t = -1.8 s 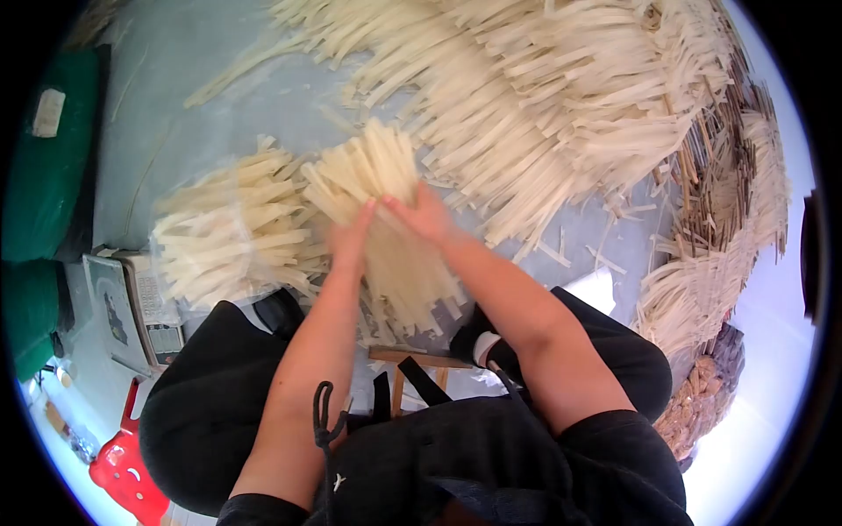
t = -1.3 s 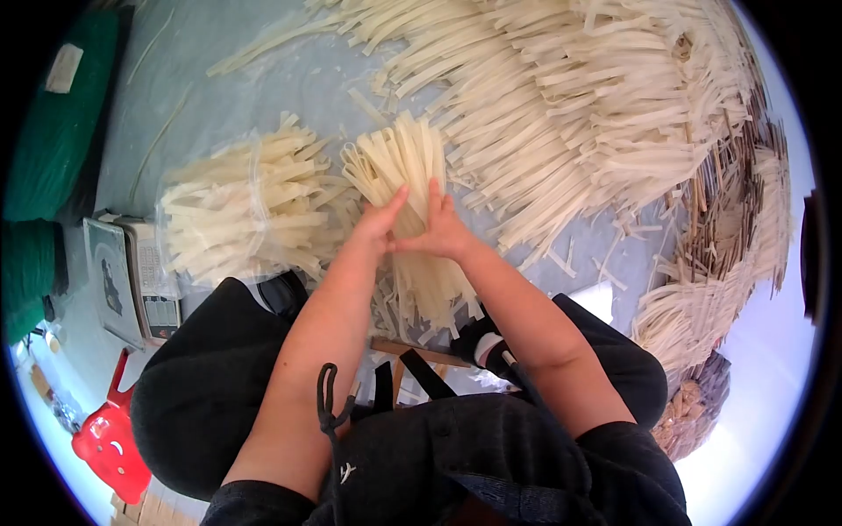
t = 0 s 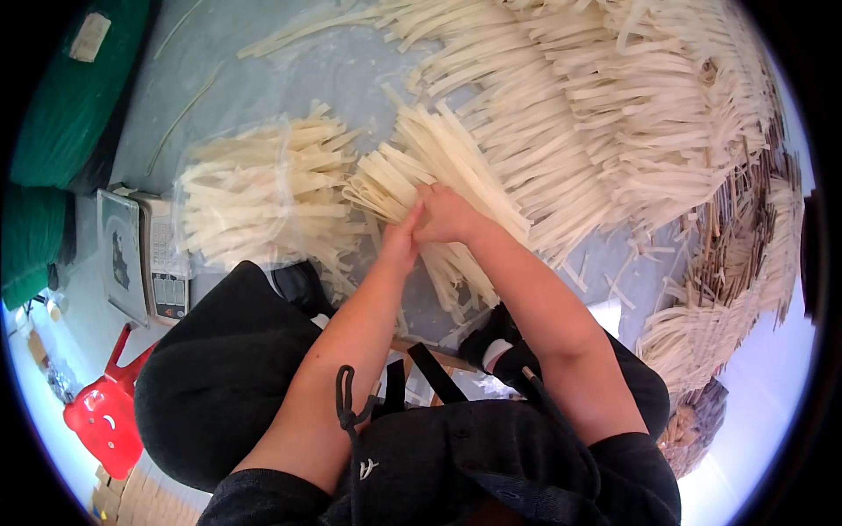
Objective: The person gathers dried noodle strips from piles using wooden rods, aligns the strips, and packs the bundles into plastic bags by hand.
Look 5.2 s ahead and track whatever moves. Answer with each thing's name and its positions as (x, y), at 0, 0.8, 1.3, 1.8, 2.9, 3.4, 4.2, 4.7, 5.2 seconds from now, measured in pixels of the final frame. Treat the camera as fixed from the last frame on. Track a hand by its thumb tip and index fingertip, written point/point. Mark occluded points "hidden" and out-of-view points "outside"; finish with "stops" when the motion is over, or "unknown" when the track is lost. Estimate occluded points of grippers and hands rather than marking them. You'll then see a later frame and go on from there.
clear plastic bag of noodles: (253, 197) (253, 197) (253, 197) (253, 197) (253, 197) (226, 196) (219, 193) (219, 194) (208, 201)
bundle of dried noodle strips: (418, 221) (417, 227) (417, 229) (429, 218) (376, 159) (295, 187) (282, 186) (294, 203) (254, 202)
bundle of dried noodle strips: (467, 171) (465, 169) (470, 164) (451, 164) stops
left hand: (419, 202)/(420, 198) (414, 204)/(408, 198) (415, 204)/(401, 201) (427, 194)/(428, 189) (297, 187)/(286, 144) (209, 186)/(216, 179) (279, 205)/(282, 186) (269, 210)/(274, 195) (286, 206)/(295, 186)
right hand: (415, 239)/(422, 188) (430, 197)/(425, 192) (433, 194)/(430, 182) (422, 227)/(434, 195) (348, 177)/(362, 101) (329, 222)/(313, 158) (271, 193)/(266, 187) (296, 203)/(278, 172) (327, 176)/(337, 156)

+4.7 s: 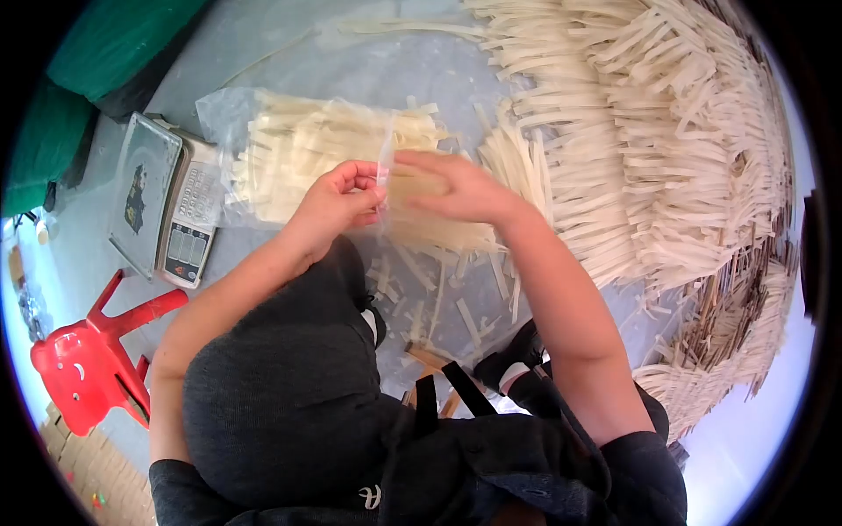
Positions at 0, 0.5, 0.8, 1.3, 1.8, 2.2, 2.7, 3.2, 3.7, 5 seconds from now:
clear plastic bag of noodles: (316, 158) (312, 161) (335, 167) (339, 177) (354, 172) stops
bundle of dried noodle strips: (408, 195) (349, 179) hidden hidden hidden hidden hidden hidden hidden hidden
bundle of dried noodle strips: (521, 178) (521, 178) (521, 178) (521, 178) (521, 178) (521, 178) (521, 178) (521, 178) (521, 178) (515, 199)
left hand: (382, 193)/(386, 180) (413, 196)/(418, 178) (227, 146)/(228, 148) (241, 159)/(242, 171) (336, 202)/(334, 156) unknown
right hand: (411, 195)/(397, 157) (446, 178)/(448, 161) (507, 193)/(499, 186) (474, 169)/(461, 169) (452, 218)/(453, 210) (455, 204)/(455, 211) (439, 216)/(438, 215) (441, 211)/(447, 211) (479, 242)/(478, 230) (497, 225)/(543, 183)

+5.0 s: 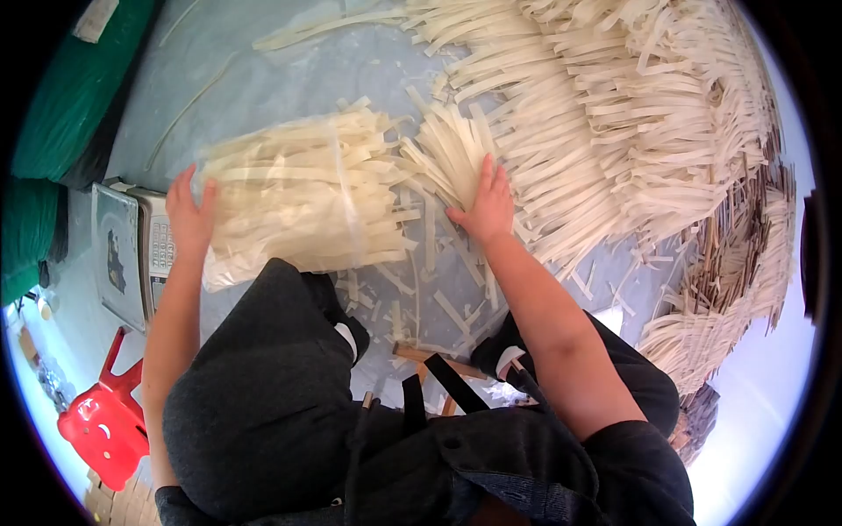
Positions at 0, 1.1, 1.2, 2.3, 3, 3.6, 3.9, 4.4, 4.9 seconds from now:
clear plastic bag of noodles: (292, 195) (284, 197) (279, 197) (261, 206) (272, 200) (286, 189) (277, 189) (283, 188) (288, 189)
bundle of dried noodle strips: (471, 178) (466, 169) (411, 166) (391, 164) (342, 164) hidden hidden hidden hidden
left hand: (214, 183)/(198, 169) (300, 180)/(304, 177) (297, 173)/(303, 173) (318, 193)/(312, 159) (165, 204)/(165, 195) (159, 207)/(180, 202) (178, 192)/(200, 184) (176, 165)/(190, 168) (199, 203)/(201, 199)
right hand: (456, 210)/(495, 154) (457, 202)/(455, 124) (412, 206)/(401, 123) (378, 199)/(348, 146) (448, 86)/(456, 82) (403, 88)/(400, 89) (358, 113)/(371, 102) (411, 124)/(411, 123) (370, 117)/(379, 110)

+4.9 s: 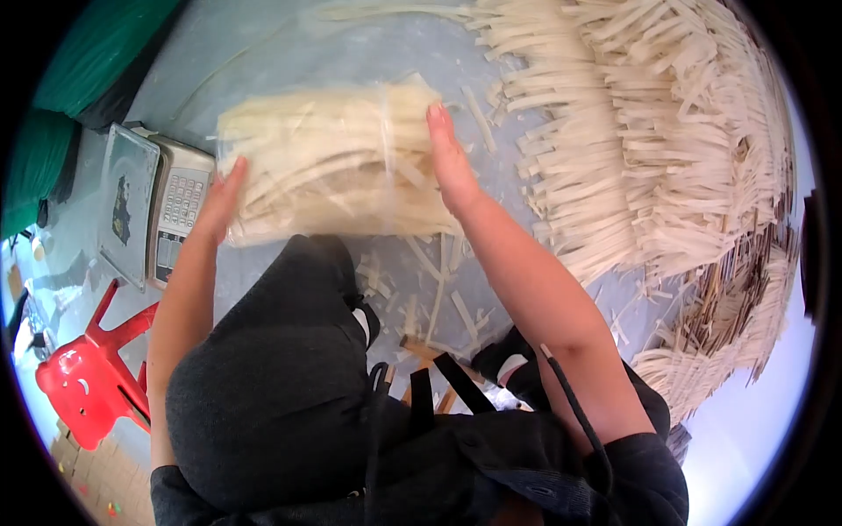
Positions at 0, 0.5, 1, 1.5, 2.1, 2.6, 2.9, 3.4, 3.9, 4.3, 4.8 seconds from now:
few loose noodle strips: hidden (457, 238) (530, 193) (466, 223) (433, 232) (485, 190) (441, 180) (410, 164) hidden hidden hidden
left hand: (230, 161)/(230, 158) (303, 157)/(300, 119) (372, 165)/(373, 134) (434, 148)/(448, 154) (414, 166)/(415, 179) (382, 171)/(366, 155) (370, 169)/(364, 159) (378, 170)/(373, 162) (214, 123)/(206, 111) (217, 121)/(218, 115) (236, 70)/(232, 71)
right hand: (436, 108)/(439, 103) (455, 234)/(480, 213) (529, 184)/(530, 182) (457, 205)/(453, 214) (419, 204)/(410, 199) (500, 208)/(485, 203) (474, 201)/(459, 197) (426, 187)/(426, 183) (509, 140)/(509, 132) (445, 102)/(440, 102) (487, 104)/(476, 99)

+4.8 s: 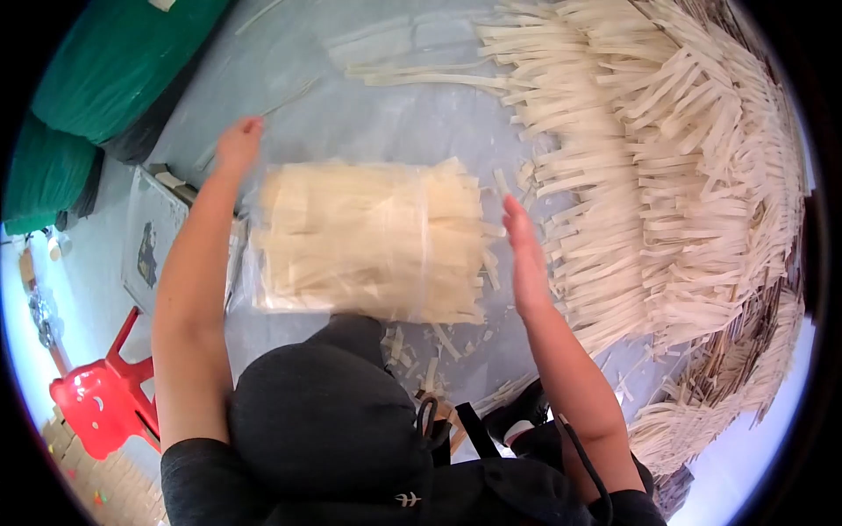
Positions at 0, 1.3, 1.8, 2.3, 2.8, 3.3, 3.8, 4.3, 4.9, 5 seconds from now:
clear plastic bag of noodles: (362, 241) (362, 241) (362, 241) (360, 248) (359, 241) (346, 248) (366, 244) (376, 230) (529, 352) (529, 352)
few long folded noodle strips: (424, 78) (437, 113) (452, 316) (486, 293) (445, 260) hidden hidden hidden hidden hidden
left hand: (266, 133)/(262, 130) (404, 121)/(420, 110) (423, 275)/(439, 257) (432, 272)/(426, 257) (399, 256)/(393, 261) (402, 266)/(396, 262) (244, 207)/(258, 195) (296, 222)/(269, 171) (583, 311)/(591, 283) (586, 308)/(590, 284)
right hand: (521, 221)/(509, 202) (523, 182)/(534, 144) (490, 342)/(495, 324) (523, 330)/(517, 304) (505, 284)/(502, 275) (417, 257)/(408, 236) (476, 217)/(479, 194) (579, 313)/(582, 277) (642, 372)/(652, 359) (645, 358)/(659, 349)

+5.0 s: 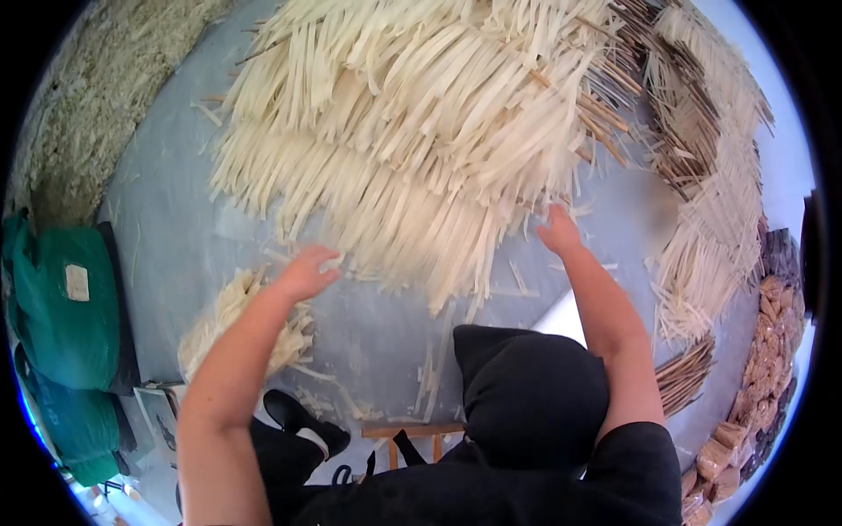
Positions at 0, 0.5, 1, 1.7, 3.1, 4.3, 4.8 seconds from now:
wooden rod: hidden (418, 197) (383, 200) (353, 232) (414, 235) (369, 264) (413, 241)
row of draped dried noodle strips: (375, 210) (371, 230) (352, 243) (345, 269) (386, 247) (371, 276) (364, 259)
left hand: (335, 276)/(335, 257) (377, 278)/(374, 266) (352, 237)/(351, 212) (311, 217)/(323, 188) (322, 230)/(325, 212) (315, 269)/(320, 251) (359, 236)/(366, 217)
right hand: (536, 232)/(546, 208) (507, 253)/(512, 245) (481, 272)/(485, 267) (509, 314)/(512, 303) (547, 267)/(554, 245) (494, 317)/(481, 279) (502, 288)/(500, 278)

